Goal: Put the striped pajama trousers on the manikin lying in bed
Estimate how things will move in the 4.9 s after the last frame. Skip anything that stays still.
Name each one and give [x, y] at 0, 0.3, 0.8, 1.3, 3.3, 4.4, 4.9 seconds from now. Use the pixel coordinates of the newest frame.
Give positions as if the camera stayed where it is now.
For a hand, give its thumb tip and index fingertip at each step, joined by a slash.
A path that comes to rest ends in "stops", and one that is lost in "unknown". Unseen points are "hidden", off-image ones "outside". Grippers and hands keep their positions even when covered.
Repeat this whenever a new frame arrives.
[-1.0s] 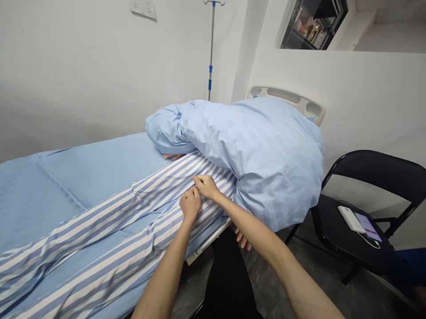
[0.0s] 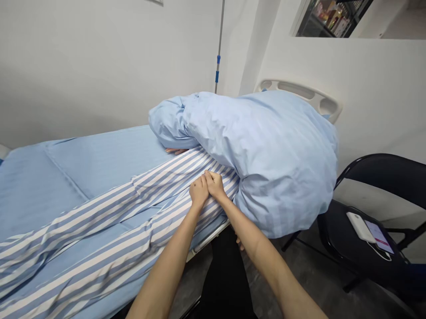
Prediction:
blue and white striped pajama trousers: [143, 214] [145, 216] [145, 217] [148, 220] [156, 220] [163, 192] [142, 204]
manikin leg: [133, 193] [133, 193] [133, 193] [133, 193] [144, 197] [153, 87] [128, 156]
right hand: [206, 171]/[210, 183] [207, 162]/[214, 174] [215, 165]/[219, 175] [214, 168]/[221, 178] [4, 283]/outside unknown

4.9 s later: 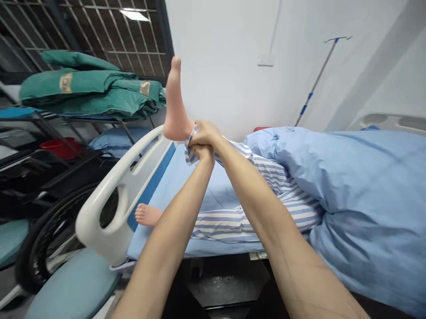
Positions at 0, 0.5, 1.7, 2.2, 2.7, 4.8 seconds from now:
blue and white striped pajama trousers: [260, 191] [241, 209] [244, 220] [274, 189] [239, 204] [252, 197]
manikin leg: [248, 161] [231, 191] [239, 152] [251, 163] [229, 191] [238, 176]
right hand: [190, 143]/[197, 134] [182, 204]/[181, 198] [213, 121]/[213, 115] [195, 143]/[198, 135] [185, 202]/[183, 195] [181, 174]/[183, 165]

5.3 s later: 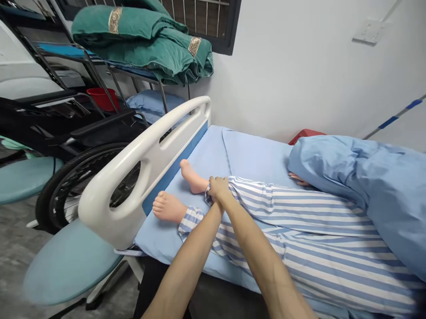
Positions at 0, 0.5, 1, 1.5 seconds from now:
blue and white striped pajama trousers: [283, 226] [286, 240] [293, 241] [403, 268]
manikin leg: [273, 202] [277, 213] stops
manikin leg: [286, 254] [271, 243] [265, 235] [305, 217]
left hand: [157, 198]/[163, 202] [195, 238]/[189, 238] [208, 216]/[206, 226] unknown
right hand: [210, 190]/[210, 183] [207, 245]/[205, 223] [206, 240]/[206, 221] [278, 165]/[273, 144]

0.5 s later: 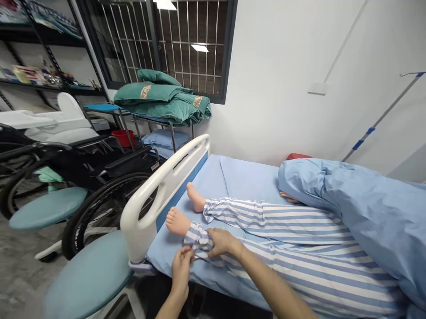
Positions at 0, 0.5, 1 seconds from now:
blue and white striped pajama trousers: [273, 244] [279, 245] [340, 245]
manikin leg: [274, 264] [283, 271] [349, 256]
left hand: [198, 246]/[194, 247] [209, 226]/[207, 234] unknown
right hand: [209, 253]/[207, 235] [207, 246]/[207, 232] [247, 179]/[245, 167]

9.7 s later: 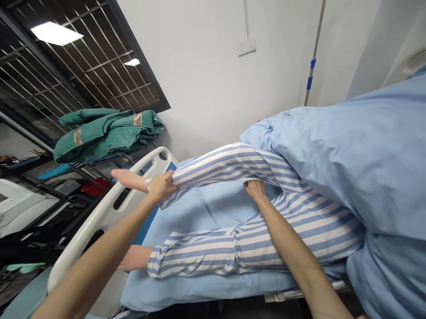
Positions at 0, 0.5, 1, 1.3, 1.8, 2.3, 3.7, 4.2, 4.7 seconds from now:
manikin leg: [236, 160] [228, 174] [236, 154] [236, 154] [229, 175] [227, 169] [226, 176] [226, 192] [222, 199]
left hand: [178, 186]/[174, 179] [158, 176]/[162, 165] [201, 197]/[195, 191] [211, 202]/[205, 196] [165, 187]/[167, 179] [171, 189]/[171, 181] [171, 192]/[172, 186] [180, 206]/[183, 198] [184, 227]/[187, 215]

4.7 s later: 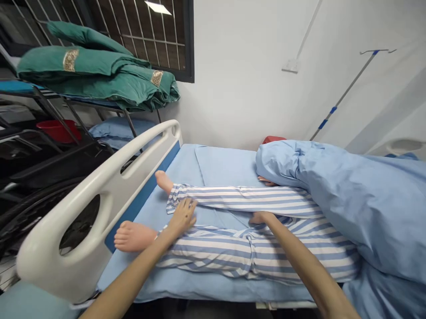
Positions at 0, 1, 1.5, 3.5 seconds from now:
blue and white striped pajama trousers: [252, 233] [246, 225] [244, 223] [267, 235]
manikin leg: [252, 253] [251, 247] [253, 239] [284, 260]
left hand: [192, 216]/[196, 204] [170, 225]/[180, 216] unknown
right hand: [249, 219]/[249, 215] [265, 300]/[258, 266] [265, 268]/[258, 255] [281, 287]/[271, 266]

